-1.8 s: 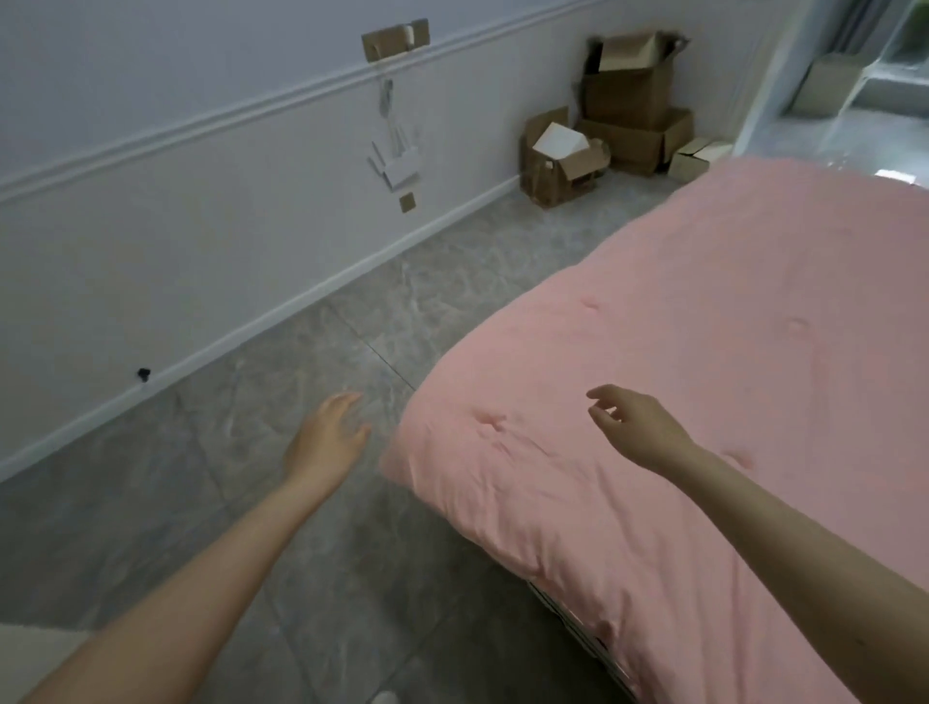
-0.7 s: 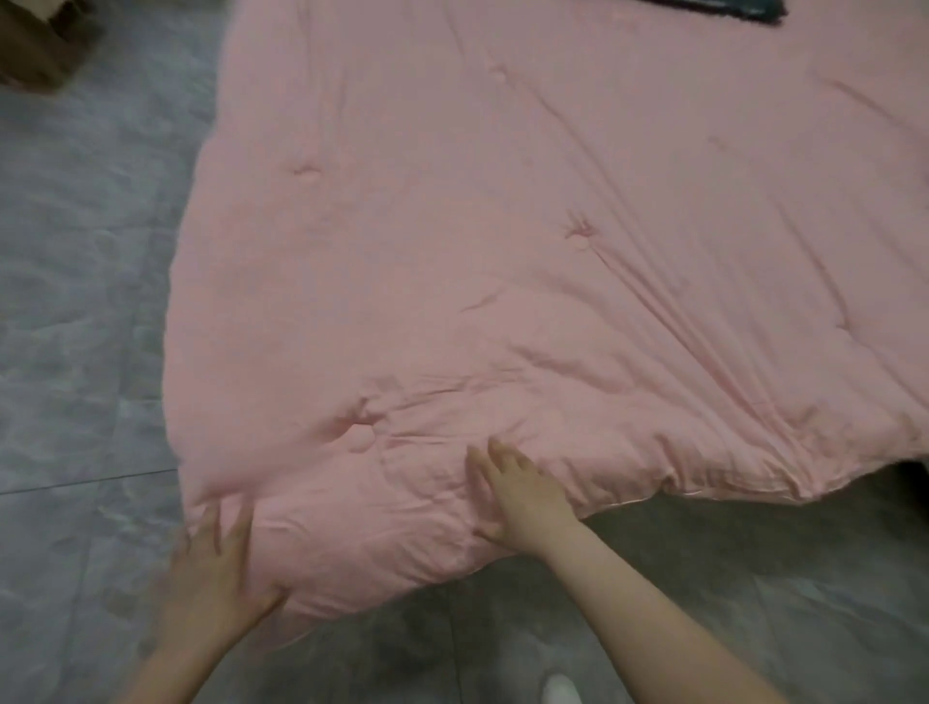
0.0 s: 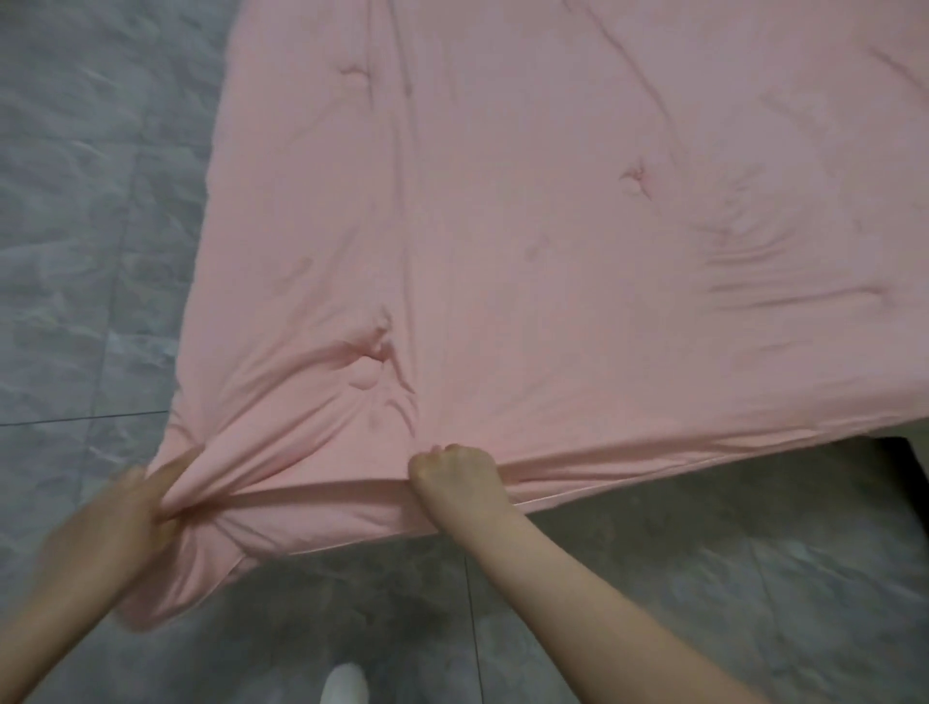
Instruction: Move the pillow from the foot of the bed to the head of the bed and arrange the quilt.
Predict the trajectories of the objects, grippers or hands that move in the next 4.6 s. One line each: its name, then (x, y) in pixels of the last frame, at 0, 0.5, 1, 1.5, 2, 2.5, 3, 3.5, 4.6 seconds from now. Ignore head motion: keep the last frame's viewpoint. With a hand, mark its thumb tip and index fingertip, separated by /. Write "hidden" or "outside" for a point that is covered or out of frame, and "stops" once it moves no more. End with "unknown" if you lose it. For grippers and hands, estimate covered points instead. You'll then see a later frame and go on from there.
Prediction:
pink quilt: (566, 225) (569, 246) outside outside outside outside (461, 167) (432, 135) (641, 168)
left hand: (181, 523)/(188, 459) (318, 575)/(308, 507) outside unknown
right hand: (440, 486)/(442, 501) (465, 534)/(473, 498) outside unknown

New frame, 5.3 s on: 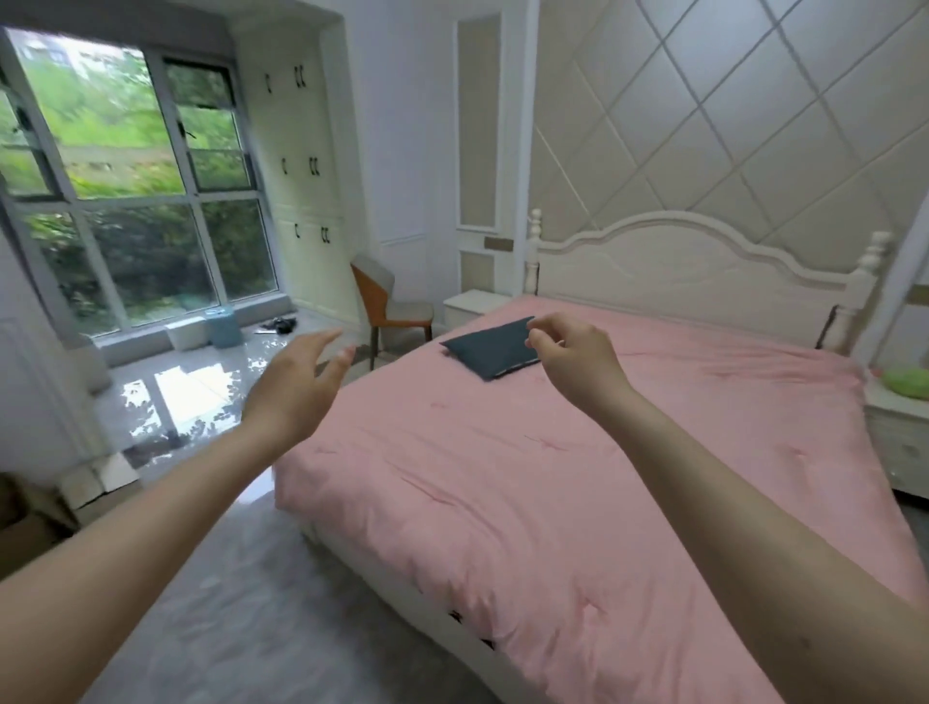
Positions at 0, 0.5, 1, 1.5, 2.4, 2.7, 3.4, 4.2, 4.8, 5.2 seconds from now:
pink quilt: (610, 464) (610, 464) (610, 464) (610, 464) (487, 465) (462, 455) (697, 443) stops
left hand: (349, 343)/(341, 327) (274, 315)/(272, 311) (364, 377)/(362, 370) (394, 489)/(404, 467) (344, 531)/(346, 525) (347, 533)/(362, 515) (234, 347)/(236, 341) (233, 241)/(238, 239) (294, 225)/(300, 226) (364, 225)/(370, 225)
right hand: (536, 331)/(524, 328) (412, 297)/(407, 299) (442, 367)/(449, 363) (443, 507)/(464, 505) (401, 591)/(417, 575) (396, 547)/(409, 546) (318, 332)/(324, 329) (291, 241)/(294, 243) (333, 234)/(337, 236) (393, 237)/(396, 239)

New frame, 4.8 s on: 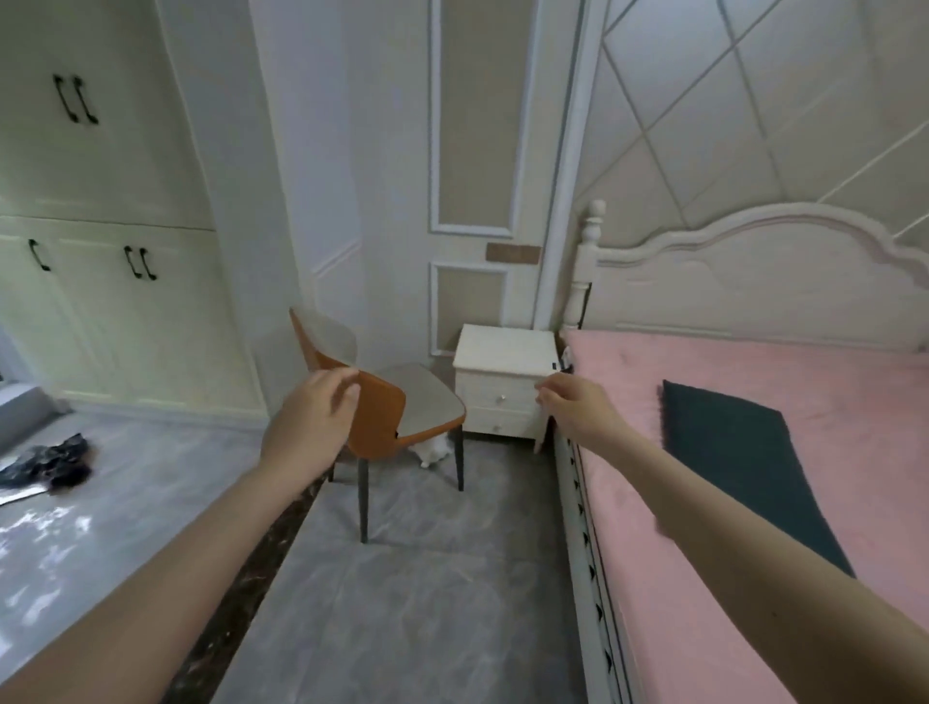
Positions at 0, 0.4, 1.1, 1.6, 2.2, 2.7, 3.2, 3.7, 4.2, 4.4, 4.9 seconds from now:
pink quilt: (827, 494) (827, 494) (827, 494) (827, 494) (827, 494) (660, 347) (656, 309) (664, 347) (653, 350) (654, 354) outside
left hand: (355, 380)/(359, 366) (491, 297)/(495, 292) (531, 272)/(535, 271) (583, 281)/(587, 281) (600, 315)/(598, 314) (597, 338)/(597, 340) (601, 308)/(609, 306) (588, 332)/(595, 331) (593, 343)/(587, 342) (591, 343)/(587, 339) (630, 334)/(632, 338)
right hand: (543, 389)/(533, 384) (623, 332)/(616, 334) (619, 280)/(613, 281) (655, 284)/(652, 284) (652, 316)/(650, 323) (625, 339)/(626, 344) (633, 304)/(630, 308) (609, 330)/(616, 338) (605, 342)/(614, 344) (604, 347)/(613, 349) (642, 348)/(653, 355)

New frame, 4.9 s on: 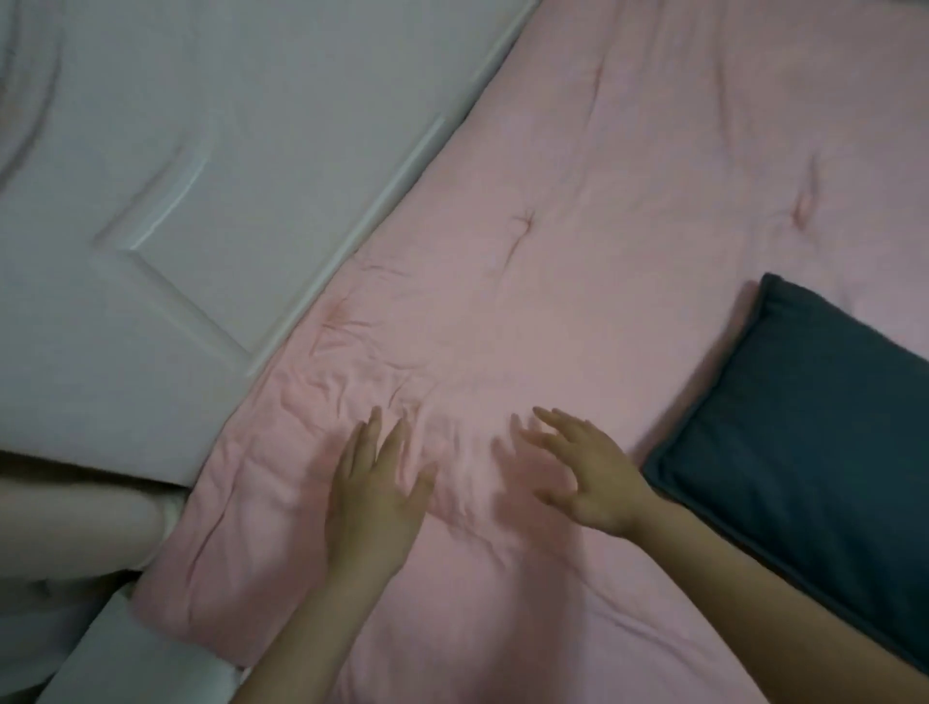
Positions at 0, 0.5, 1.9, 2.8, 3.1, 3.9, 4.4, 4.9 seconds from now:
dark teal pillow: (820, 450) (820, 450) outside outside (513, 81) (534, 122) (570, 127) (570, 127)
left hand: (430, 467)/(404, 426) (801, 461)/(748, 400) (858, 412)/(783, 361) outside/(476, 30) (473, 157)/(470, 162) (468, 220)/(452, 224) (611, 337)/(591, 318) outside
right hand: (534, 487)/(520, 422) outside outside outside (581, 96)/(601, 83) (586, 258)/(589, 228) (708, 348)/(704, 359) outside

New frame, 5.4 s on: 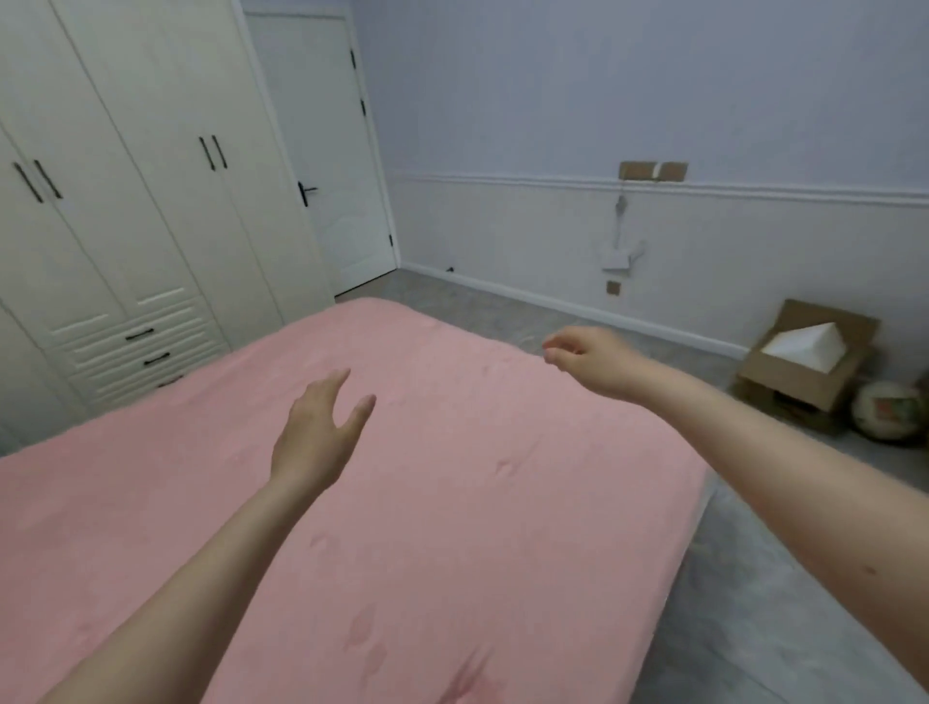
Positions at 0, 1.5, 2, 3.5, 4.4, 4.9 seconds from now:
pink quilt: (377, 508) (377, 508) (377, 508) (626, 433) (616, 467) (572, 473)
left hand: (368, 399)/(345, 370) (715, 345)/(699, 344) (695, 411)/(686, 415) (718, 468)/(716, 462) (688, 513)/(649, 509) (715, 533)/(708, 540)
right hand: (546, 352)/(539, 351) (780, 335)/(766, 336) (743, 394)/(741, 401) (726, 428)/(719, 430) (685, 477)/(661, 454) (730, 508)/(727, 519)

